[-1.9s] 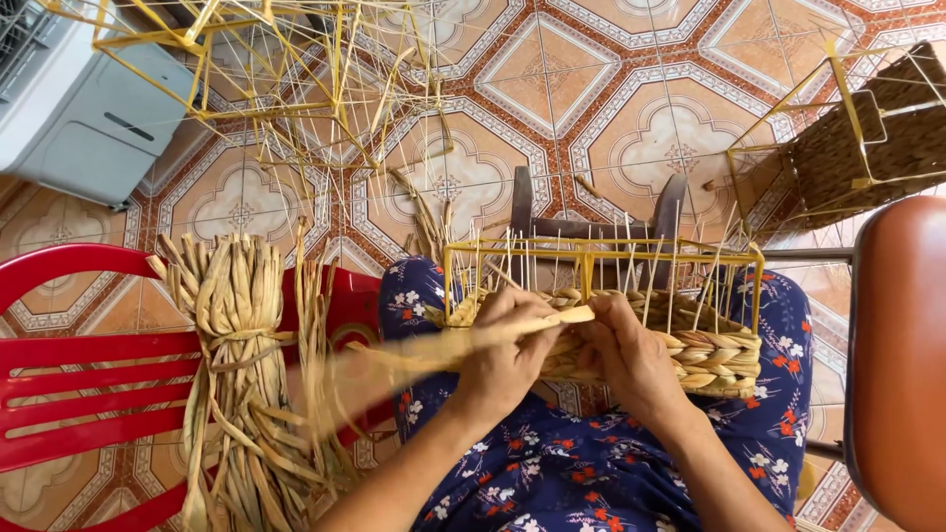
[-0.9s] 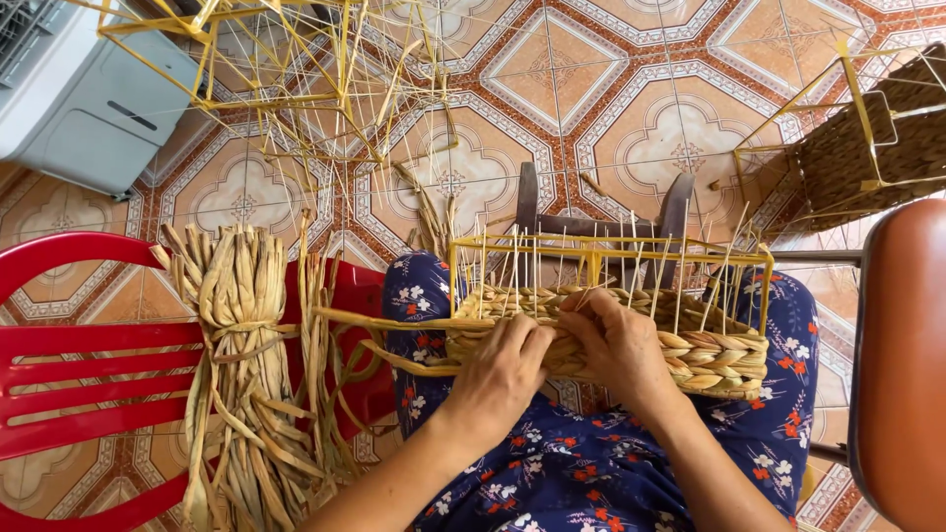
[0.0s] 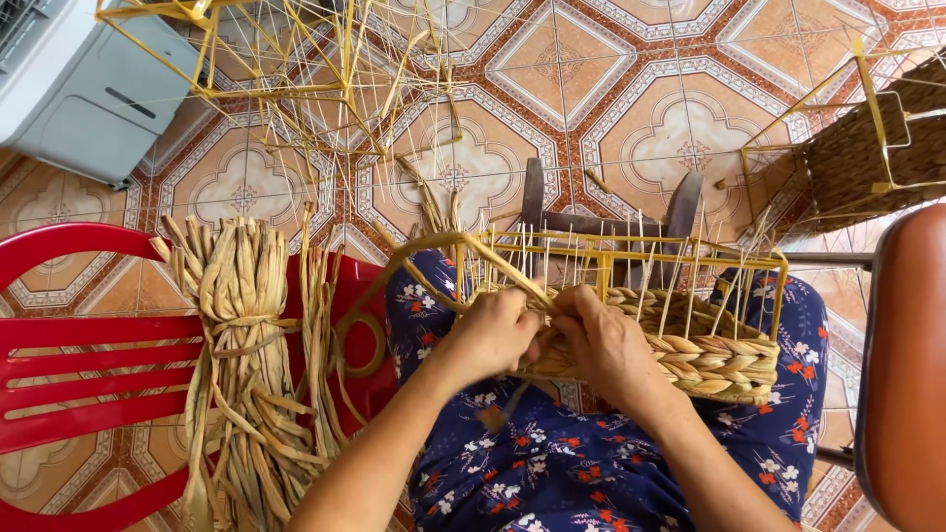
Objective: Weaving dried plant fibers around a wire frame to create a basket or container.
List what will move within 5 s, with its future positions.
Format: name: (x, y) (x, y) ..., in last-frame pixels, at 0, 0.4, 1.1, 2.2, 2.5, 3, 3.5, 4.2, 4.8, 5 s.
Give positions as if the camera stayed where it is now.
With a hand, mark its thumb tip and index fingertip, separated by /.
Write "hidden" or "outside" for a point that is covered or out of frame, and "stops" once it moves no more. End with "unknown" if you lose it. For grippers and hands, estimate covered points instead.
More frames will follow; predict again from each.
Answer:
short dried fiber strand: (436, 291) (409, 271) (394, 376) (468, 218) (465, 261) (548, 361) (473, 347) (377, 344) (398, 313) (419, 314)
long dried fiber strand: (436, 239) (439, 248) (379, 343) (365, 337) (362, 340) (359, 344) (373, 364) (363, 374) stops
left hand: (535, 306)/(539, 296) (553, 324)/(560, 313) (550, 377)/(521, 331) (509, 318)/(516, 319) (504, 315)/(523, 305) (528, 292)/(544, 289) (525, 388)/(540, 381) (520, 342)/(499, 328) (498, 332)/(491, 334) (515, 381)/(512, 388)
right hand: (562, 320)/(564, 306) (558, 317)/(555, 309) (549, 319)/(557, 310) (536, 317)/(536, 304) (541, 316)/(541, 309) (547, 322)/(544, 314) (531, 317)/(527, 309) (543, 317)/(531, 307) (541, 317)/(532, 298) (539, 317)/(535, 299)

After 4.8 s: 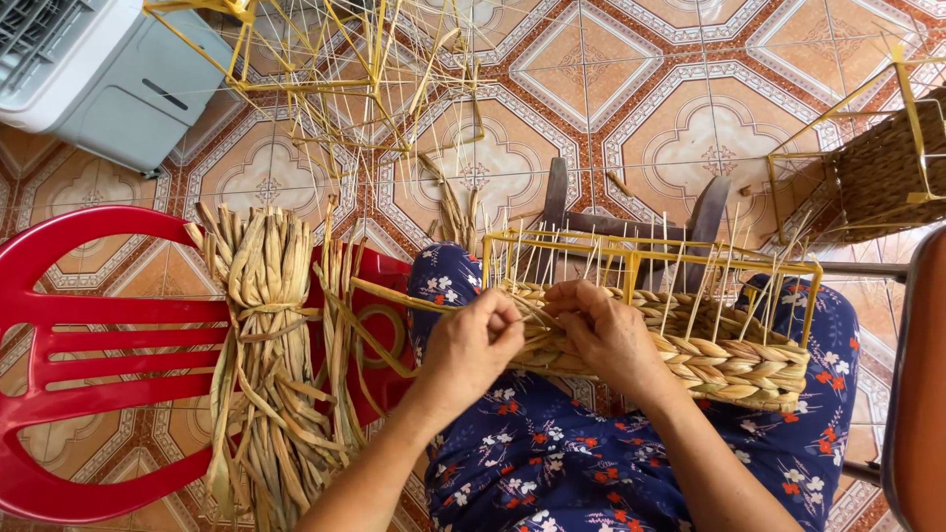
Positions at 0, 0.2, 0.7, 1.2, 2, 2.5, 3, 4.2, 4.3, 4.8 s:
partly woven basket with yellow wire frame: (647, 321) (648, 320) (648, 321) (646, 321) (633, 321) (624, 316) (645, 322) (628, 317) (628, 317) (637, 318)
short dried fiber strand: (421, 303) (441, 304) (410, 293) (418, 297) (445, 299) (437, 301) (434, 301) (444, 305) (444, 305) (410, 291)
long dried fiber strand: (387, 355) (384, 355) (386, 353) (389, 360) (423, 349) (410, 344) (403, 373) (441, 359) stops
dark-handled scissors: hidden hidden hidden hidden outside outside (816, 412) hidden hidden hidden
left hand: (520, 325)/(512, 327) (537, 373)/(533, 381) (515, 246)/(516, 225) (535, 349)/(521, 335) (522, 335)/(514, 328) (513, 333)/(504, 326) (531, 340)/(520, 337) (422, 293)/(407, 267) (455, 298)/(449, 273) (529, 307)/(532, 290)
right hand: (563, 313)/(554, 293) (561, 313)/(557, 294) (566, 321)/(553, 304) (568, 313)/(553, 291) outside outside (837, 450)/(850, 387) unknown

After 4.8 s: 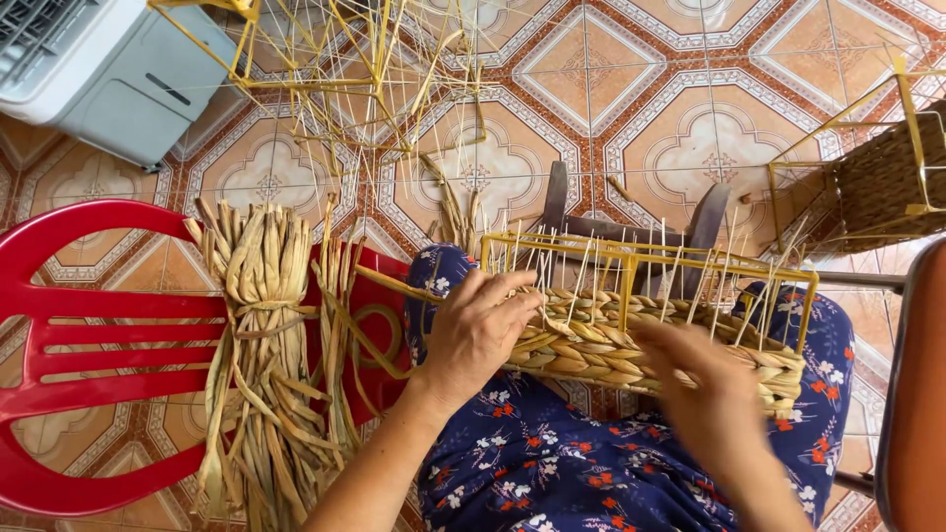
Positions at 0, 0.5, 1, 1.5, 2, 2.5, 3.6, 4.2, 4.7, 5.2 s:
short dried fiber strand: (414, 291) (406, 288) (414, 295) (397, 278) (406, 271) (397, 295) (377, 333) (533, 235) (462, 323) (411, 323)
long dried fiber strand: (387, 365) (382, 358) (392, 353) (417, 293) (491, 250) (462, 267) (424, 277) (419, 276) (431, 279) (416, 273)
left hand: (532, 311)/(536, 294) (526, 320)/(517, 316) (503, 341)/(509, 322) (433, 330)/(418, 306) (535, 289)/(539, 293) (503, 300)/(523, 308) (473, 349)/(478, 322) (520, 299)/(523, 294) (468, 329)/(457, 322) (463, 360)/(487, 310)
right hand: (644, 350)/(638, 325) (555, 317)/(561, 310) (571, 296)/(581, 289) (524, 330)/(527, 316) (552, 317)/(551, 307) (539, 306)/(536, 300) (531, 327)/(528, 303) (535, 313)/(536, 303) (516, 315)/(514, 303) (523, 295)/(530, 283)

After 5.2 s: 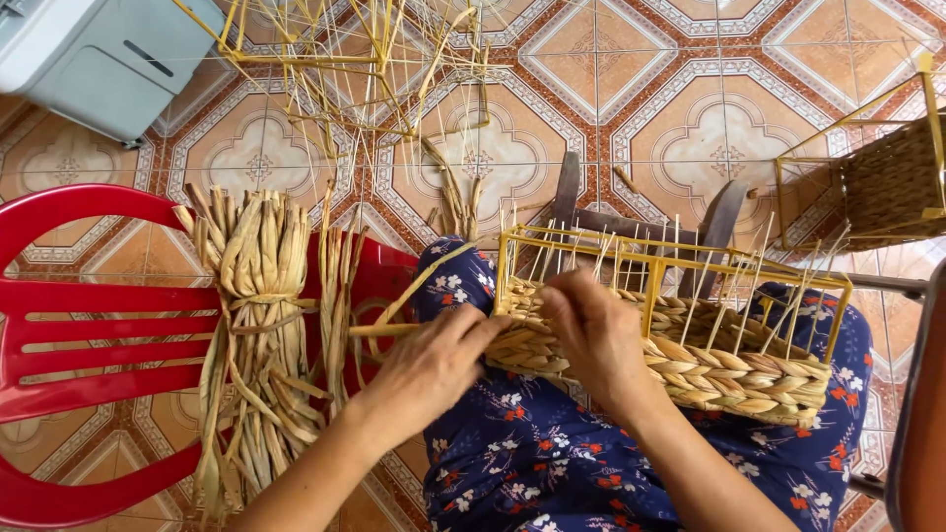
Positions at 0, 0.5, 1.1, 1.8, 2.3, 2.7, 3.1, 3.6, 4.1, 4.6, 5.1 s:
short dried fiber strand: (421, 328) (428, 322) (464, 350) (474, 353) (468, 349) (431, 368) (420, 362) (412, 333) (460, 249) hidden hidden
long dried fiber strand: (429, 276) (337, 297) (482, 246) (499, 193) (492, 268) (394, 311) (387, 303) (366, 293) (396, 343) (416, 353) (440, 383)
left hand: (475, 366)/(501, 315) (327, 326)/(293, 294) (472, 299)/(488, 285) (462, 284)/(475, 297) (450, 292)/(464, 296) (328, 299)/(326, 289) (354, 334)/(328, 333) (491, 334)/(483, 323) (486, 300)/(481, 284) (499, 311)/(511, 311) (484, 328)/(497, 304)
right hand: (539, 300)/(546, 287) (506, 318)/(510, 309) (506, 307)/(510, 293) (514, 348)/(500, 328) (517, 388)/(495, 374) (527, 343)/(513, 328) (473, 303)/(470, 289) (459, 300)/(478, 292) (476, 328)/(461, 314) (517, 298)/(523, 261) (528, 352)/(525, 340)

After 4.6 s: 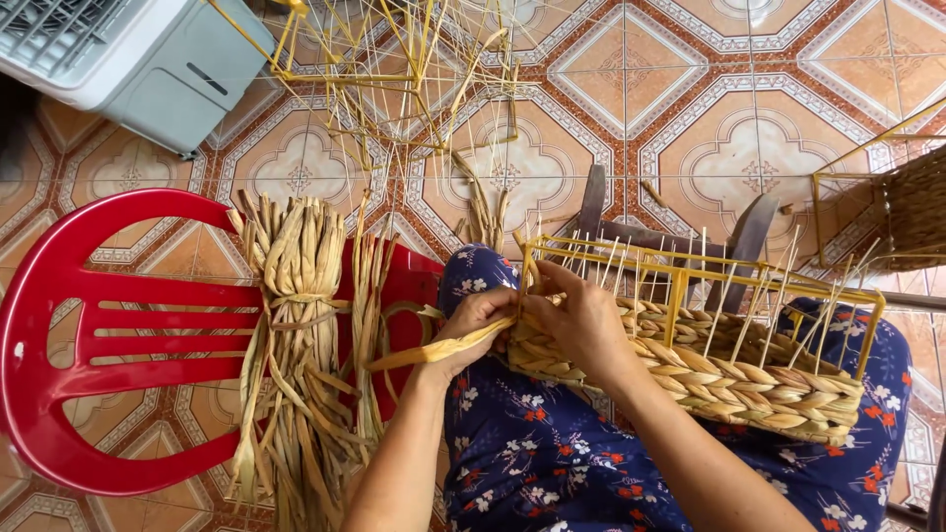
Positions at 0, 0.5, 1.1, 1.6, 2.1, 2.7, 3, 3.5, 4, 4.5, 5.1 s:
short dried fiber strand: hidden hidden (518, 370) (527, 363) (529, 372) (559, 303) (589, 318) hidden hidden hidden hidden
long dried fiber strand: (436, 350) (450, 383) (448, 363) (690, 354) (645, 388) (555, 323) (619, 412) (570, 395) stops
long pale dried fiber strand: hidden hidden hidden hidden hidden hidden hidden (358, 318) (353, 317) (518, 377) (793, 435)
left hand: (517, 312)/(529, 312) (502, 327)/(516, 304) (521, 308)/(525, 298) (545, 314)/(558, 306) (536, 304)/(547, 302) (554, 310)/(552, 304) (557, 318)/(564, 307) (467, 283)/(470, 270) (359, 337)/(351, 333) (494, 412)/(491, 413) (526, 349)/(529, 342)
right hand: (535, 298)/(542, 263) (545, 351)/(542, 338) (546, 324)/(546, 301) (663, 353)/(669, 318) (552, 396)/(533, 362) (551, 339)/(548, 323) (591, 332)/(597, 305) (625, 349)/(620, 328) (636, 361)/(627, 345) (590, 339)/(568, 303) (883, 360)/(865, 354)

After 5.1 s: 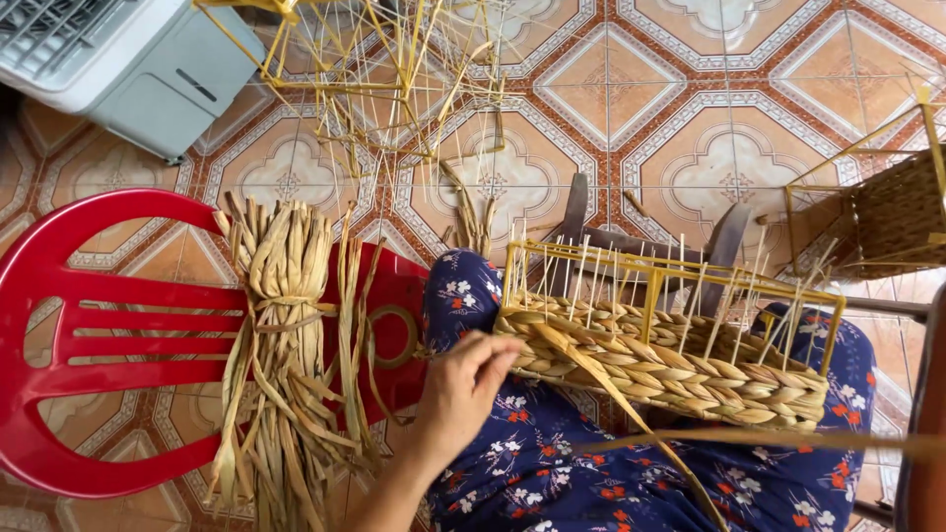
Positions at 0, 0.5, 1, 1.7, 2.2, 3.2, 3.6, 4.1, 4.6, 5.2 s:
long dried fiber strand: (628, 406) (633, 413) (611, 408) (610, 346) (659, 288) (711, 360) (754, 360) (614, 353) (618, 371) (631, 353)
long pale dried fiber strand: (769, 437) (767, 406) (717, 378) (743, 401) (737, 429) (592, 352) (600, 309) (704, 286) (774, 343) (771, 353)
left hand: (512, 356)/(516, 349) (550, 319)/(545, 311) (533, 342)/(527, 334) (563, 342)/(567, 337) (545, 307)/(549, 308) (552, 296)/(551, 284) (585, 317)/(584, 317) (566, 318)/(584, 304) (577, 326)/(603, 303) (595, 318)/(597, 315)
right hand: (852, 365)/(835, 359) (627, 376)/(632, 361) (554, 335)/(555, 305) (594, 344)/(596, 321) (612, 302)/(598, 311) (586, 371)/(596, 349) (601, 330)/(611, 307) (602, 300)/(598, 287) (655, 347)/(670, 333) (659, 373)/(654, 361)

